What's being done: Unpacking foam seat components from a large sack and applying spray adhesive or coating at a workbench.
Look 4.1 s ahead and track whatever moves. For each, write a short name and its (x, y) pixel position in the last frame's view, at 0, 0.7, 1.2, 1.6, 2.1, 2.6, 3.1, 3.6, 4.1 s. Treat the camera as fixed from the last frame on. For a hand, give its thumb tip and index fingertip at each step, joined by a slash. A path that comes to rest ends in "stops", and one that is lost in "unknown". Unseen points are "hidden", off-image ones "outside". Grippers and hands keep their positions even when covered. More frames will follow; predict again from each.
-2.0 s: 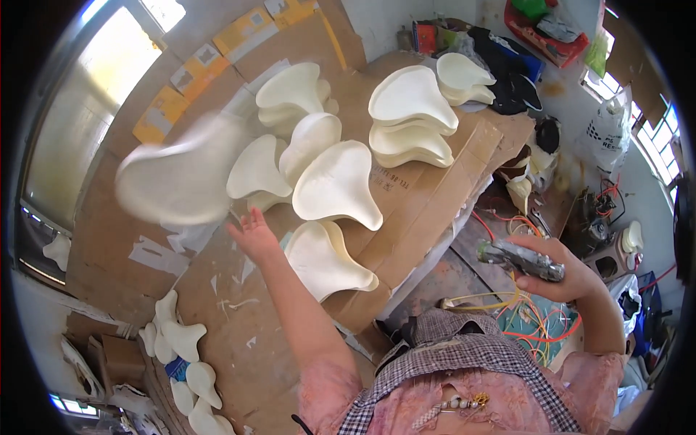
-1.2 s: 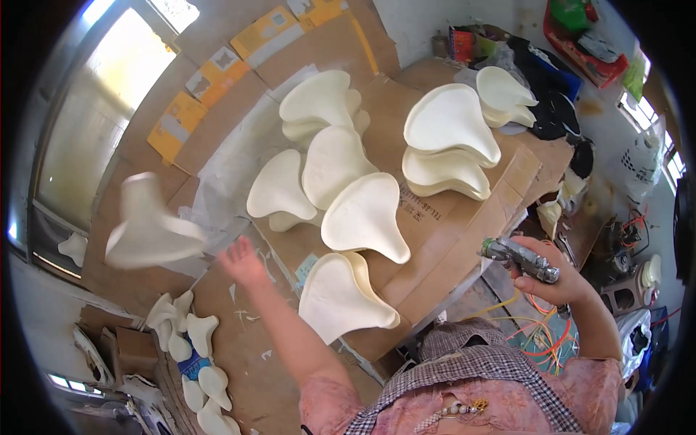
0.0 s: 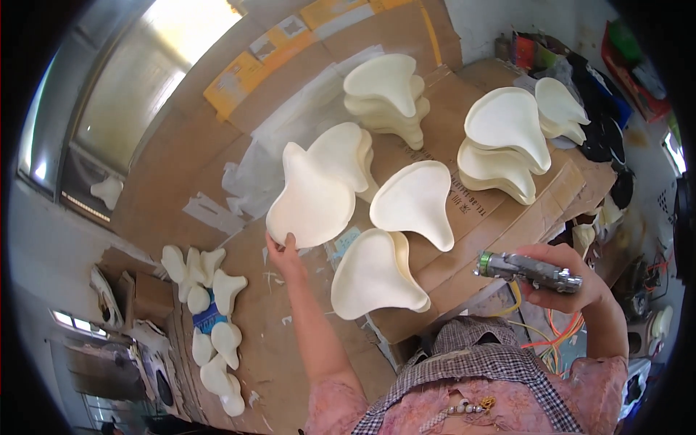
metal spray gun: (529, 271) (527, 340) (531, 345) (525, 349) (528, 356) (556, 342) (592, 277) (575, 212) (546, 191)
cream foam saddle pad: (309, 202) (222, 336) hidden hidden hidden hidden hidden hidden hidden
cream foam saddle pad: (373, 276) (371, 276) (224, 353) (224, 353) hidden hidden hidden hidden hidden
cream foam saddle pad: hidden hidden (367, 265) (334, 253) (206, 333) hidden hidden hidden hidden
cream foam saddle pad: hidden hidden hidden (366, 314) (383, 276) (333, 289) hidden hidden hidden
cream foam saddle pad: (415, 201) (415, 201) (415, 201) (415, 201) (415, 201) (415, 201) (411, 200) (188, 220) hidden
left hand: (292, 234)/(273, 227) (350, 291)/(347, 288) (332, 295)/(331, 291) (306, 291)/(293, 284) (364, 285)/(364, 282) (319, 296)/(310, 290) (371, 215)/(370, 218) (344, 222)/(345, 224) (378, 234)/(369, 229)
right hand: (533, 299)/(515, 254) (527, 365)/(511, 325) (529, 376)/(520, 326) (523, 378)/(513, 329) (527, 375)/(514, 344) (552, 371)/(549, 321) (585, 308)/(580, 258) (580, 243)/(566, 205) (550, 219)/(533, 184)

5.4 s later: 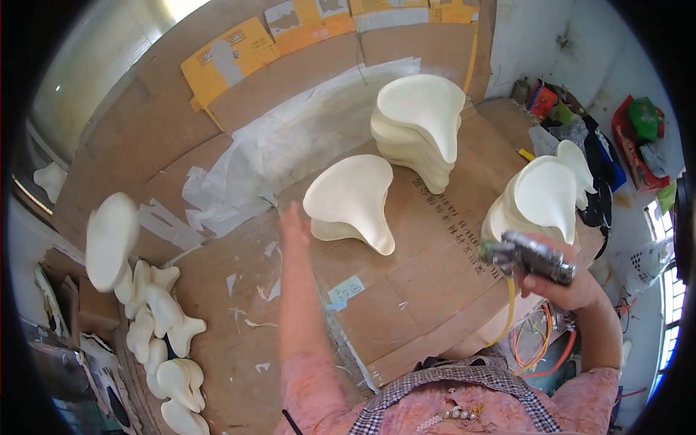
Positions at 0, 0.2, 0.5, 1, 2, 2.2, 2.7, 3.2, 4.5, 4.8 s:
metal spray gun: (530, 257) (537, 249) (521, 271) (540, 273) (609, 212) (596, 205) (601, 203) (597, 203) (568, 199) (559, 217)
cream foam saddle pad: (351, 196) (345, 198) (183, 194) hidden hidden hidden hidden hidden hidden hidden
cream foam saddle pad: (423, 109) (423, 109) (423, 109) (423, 109) (265, 62) hidden hidden hidden hidden hidden
cream foam saddle pad: hidden hidden hidden hidden (473, 107) (455, 108) (282, 54) hidden hidden hidden
cream foam saddle pad: hidden hidden hidden hidden hidden hidden (478, 114) (432, 111) (257, 249) (257, 249)
cream foam saddle pad: hidden hidden hidden hidden hidden hidden hidden hidden (425, 167) (421, 134)
left hand: (291, 205)/(291, 209) (317, 211)/(313, 211) (258, 220)/(262, 217) (306, 226)/(296, 222) (294, 120)/(293, 122) (359, 123)/(342, 128) (297, 137)/(294, 139) (376, 131)/(366, 129) (366, 148)/(365, 150) (390, 150)/(385, 150)
right hand: (524, 292)/(512, 246) (531, 284)/(520, 232) (518, 299)/(508, 258) (537, 303)/(529, 258) (612, 238)/(602, 197) (596, 229)/(585, 193) (599, 223)/(590, 185) (596, 224)/(585, 192) (569, 219)/(559, 193) (559, 233)/(552, 208)

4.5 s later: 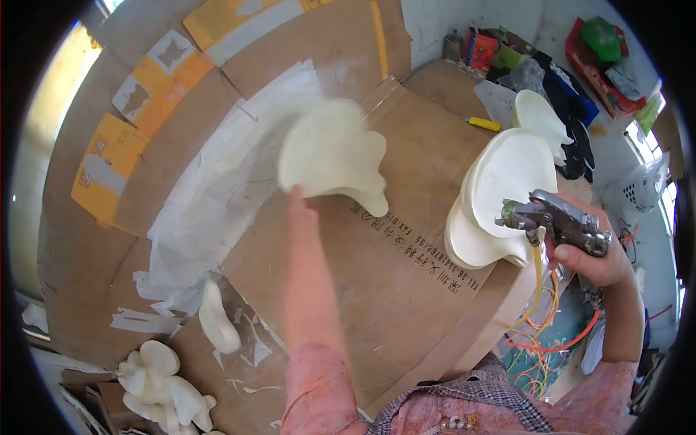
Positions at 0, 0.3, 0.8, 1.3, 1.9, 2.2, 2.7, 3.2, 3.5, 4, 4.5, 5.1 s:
metal spray gun: (556, 222) (545, 241) (526, 293) (631, 288) (673, 230) (666, 252) (659, 250) (630, 266) (635, 258) (657, 269) (650, 261) (637, 257)
cream foam saddle pad: (368, 179) (351, 144) (135, 409) hidden hidden hidden hidden hidden hidden hidden hidden hidden
cream foam saddle pad: (513, 178) (513, 178) (513, 178) (513, 178) (520, 183) (473, 168) hidden hidden hidden hidden hidden hidden
cream foam saddle pad: hidden hidden hidden hidden hidden (627, 216) (517, 165) (318, 434) outside stops
cream foam saddle pad: hidden hidden hidden hidden hidden hidden hidden (536, 258) (536, 258) (541, 245) (503, 240) hidden
cream foam saddle pad: hidden hidden hidden hidden hidden hidden hidden hidden hidden hidden (579, 259) (579, 244)
left hand: (294, 183)/(296, 182) (321, 175)/(318, 175) (180, 415)/(187, 415) (311, 372)/(306, 363) (464, 213)/(454, 211) (407, 231)/(399, 226) (433, 196)/(428, 200) (305, 425)/(293, 413) (341, 370)/(329, 361) (440, 242)/(435, 240) (370, 269)/(367, 260) (429, 253)/(426, 250)
right hand: (559, 260)/(541, 209) (545, 274)/(533, 223) (529, 322)/(509, 271) (629, 313)/(624, 277) (677, 252)/(665, 213) (667, 269)/(661, 239) (659, 271)/(652, 245) (635, 276)/(619, 247) (637, 278)/(627, 247) (657, 291)/(652, 255) (649, 280)/(644, 250) (636, 274)/(628, 250)

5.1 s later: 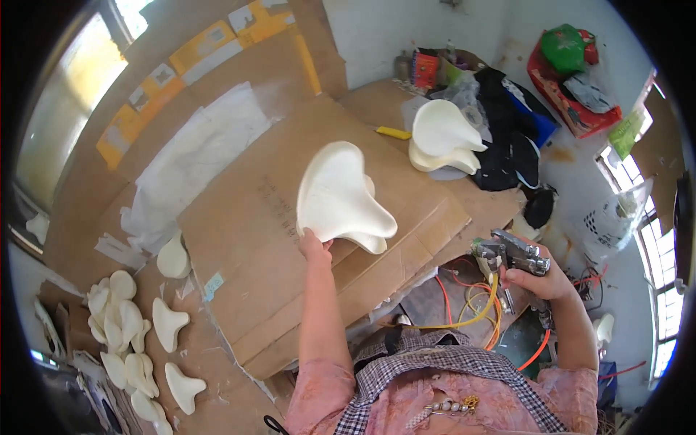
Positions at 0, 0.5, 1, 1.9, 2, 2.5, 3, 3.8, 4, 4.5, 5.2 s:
metal spray gun: (511, 253) (422, 211) (436, 212) (436, 212) (436, 212) (436, 212) (436, 212) hidden hidden hidden hidden
small stack of foam saddle pads: (445, 137) (445, 137) (445, 137) (434, 146) (429, 151) (482, 225) (557, 231) (641, 221) (634, 199) (658, 164) hidden
white printed plastic bag: (614, 222) (614, 222) (614, 222) (614, 222) (614, 222) (614, 222) (614, 222) (624, 226) (634, 213) (656, 170) hidden
left hand: (303, 226)/(308, 226) (169, 359)/(164, 355) (279, 247)/(280, 249) (374, 171)/(375, 177) (363, 176)/(368, 180) (409, 222)/(405, 210) (507, 198)/(500, 204) (611, 209)/(604, 209) (614, 208)/(607, 209) (530, 158)/(529, 154) outside
right hand: (508, 278)/(496, 244) (423, 227)/(421, 199) (467, 197)/(466, 192) (449, 190)/(447, 172) (442, 195)/(438, 175) (506, 269)/(470, 251) (551, 269)/(555, 251) (636, 233)/(645, 229) (619, 208)/(628, 202) (630, 166)/(634, 156) (601, 290)/(583, 317)

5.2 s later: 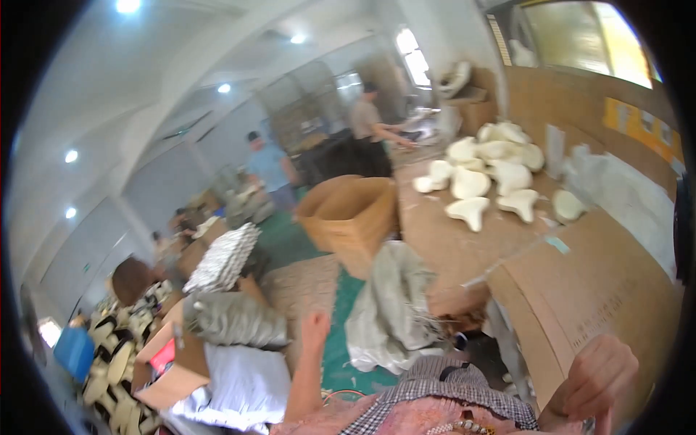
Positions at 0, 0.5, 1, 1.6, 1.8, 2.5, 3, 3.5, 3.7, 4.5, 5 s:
large grey-green woven sack: (391, 310) (391, 310) (395, 305) (392, 306) (396, 313) (399, 306) (418, 305) (419, 312) stops
left hand: (324, 320)/(323, 320) (378, 387)/(377, 389) (394, 335)/(387, 340) (381, 298)/(384, 298) (387, 323)/(387, 324) (382, 314)/(384, 315) (404, 307)/(405, 308) (404, 325)/(405, 336) (407, 332)/(416, 343) (406, 346)/(414, 349) (397, 334)/(403, 342)
right hand: (601, 406)/(587, 396) (419, 316)/(420, 319) (376, 315)/(381, 313) (367, 277)/(361, 275) (388, 297)/(388, 298) (382, 285)/(380, 289) (393, 254)/(393, 253) (392, 262)/(391, 259) (389, 266)/(391, 264) (385, 286)/(383, 282) (392, 289)/(386, 288)

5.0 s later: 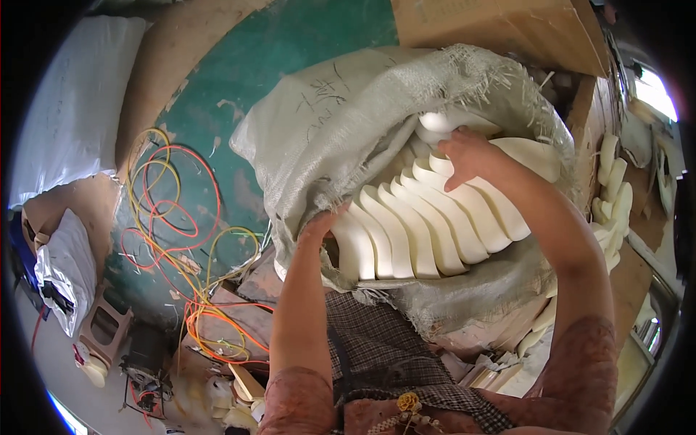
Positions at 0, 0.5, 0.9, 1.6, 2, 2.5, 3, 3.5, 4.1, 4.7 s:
tall stack of foam saddle pads: (413, 221) (410, 233) (447, 234) hidden outside (532, 430) outside outside (530, 434) (531, 431)
short stack of foam saddle pads: hidden hidden hidden hidden hidden hidden outside (477, 423) stops
left hand: (349, 204)/(338, 205) (352, 223)/(346, 227) (306, 270)/(308, 271) outside (533, 393)/(545, 376) (499, 385)/(503, 375) (530, 411)/(548, 399) (536, 404)/(552, 390) (528, 408)/(539, 394) (527, 412)/(527, 401)
right hand: (453, 190)/(446, 153) (444, 198)/(433, 158) (461, 254)/(456, 234) unknown

